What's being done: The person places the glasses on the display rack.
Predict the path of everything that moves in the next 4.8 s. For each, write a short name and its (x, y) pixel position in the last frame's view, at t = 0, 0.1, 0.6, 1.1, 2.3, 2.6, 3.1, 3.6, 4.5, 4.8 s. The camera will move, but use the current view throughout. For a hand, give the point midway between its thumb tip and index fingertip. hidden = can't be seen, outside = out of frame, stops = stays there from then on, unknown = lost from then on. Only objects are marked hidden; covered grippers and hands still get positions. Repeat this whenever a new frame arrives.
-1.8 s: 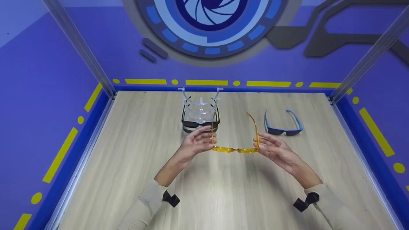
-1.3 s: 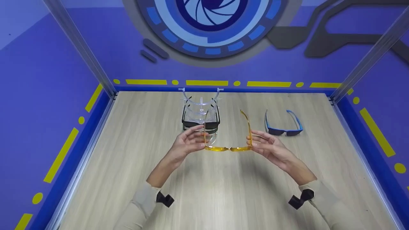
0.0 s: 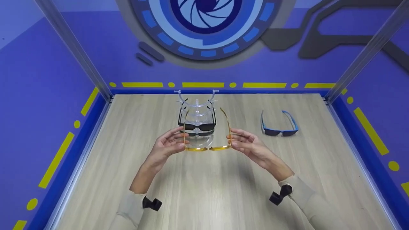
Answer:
yellow glasses: (208, 149) (208, 147) (203, 140) (200, 132) (198, 118) stops
left hand: (187, 138) (186, 137) (183, 130) (180, 123) (179, 111) (179, 111) (179, 112) (179, 112) (170, 130) (178, 137)
right hand: (234, 139) (234, 138) (229, 132) (226, 127) (221, 114) (220, 114) (220, 114) (220, 114) (235, 130) (243, 134)

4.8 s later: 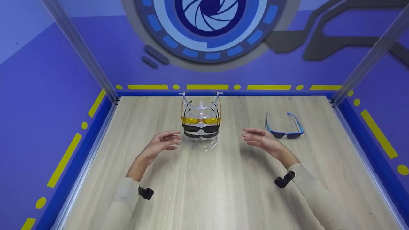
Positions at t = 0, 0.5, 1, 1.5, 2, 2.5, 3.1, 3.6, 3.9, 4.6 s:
left hand: (182, 138) (199, 147) (216, 151) (230, 152) (245, 152) (261, 142) (265, 131) (271, 129) (271, 129) (267, 132)
right hand: (247, 136) (261, 142) (277, 146) (292, 150) (306, 151) (312, 144) (312, 137) (312, 132) (309, 132) (306, 137)

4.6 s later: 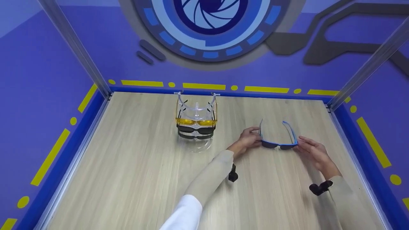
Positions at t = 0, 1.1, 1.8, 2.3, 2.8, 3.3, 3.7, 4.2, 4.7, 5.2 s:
blue-framed sunglasses: (279, 145) (249, 173) (242, 177) (241, 179) (243, 177) (245, 172) (243, 167) (243, 164) (239, 160) (233, 150)
left hand: (263, 136) (232, 161) (226, 163) (224, 165) (224, 162) (224, 155) (224, 149) (222, 147) (217, 142) (211, 133)
right hand: (301, 142) (270, 166) (264, 168) (263, 169) (265, 166) (271, 162) (271, 159) (271, 157) (267, 152) (262, 142)

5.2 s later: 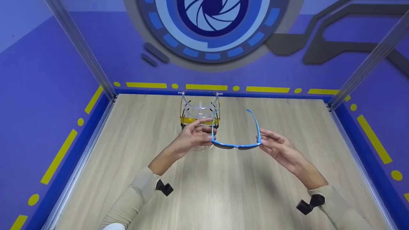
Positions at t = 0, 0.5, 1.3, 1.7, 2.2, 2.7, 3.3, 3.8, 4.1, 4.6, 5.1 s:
blue-framed sunglasses: (236, 146) (228, 136) (213, 122) (205, 118) (201, 114) stops
left hand: (214, 131) (206, 122) (191, 110) (184, 106) (181, 104) stops
right hand: (264, 139) (256, 129) (240, 115) (231, 111) (227, 108) stops

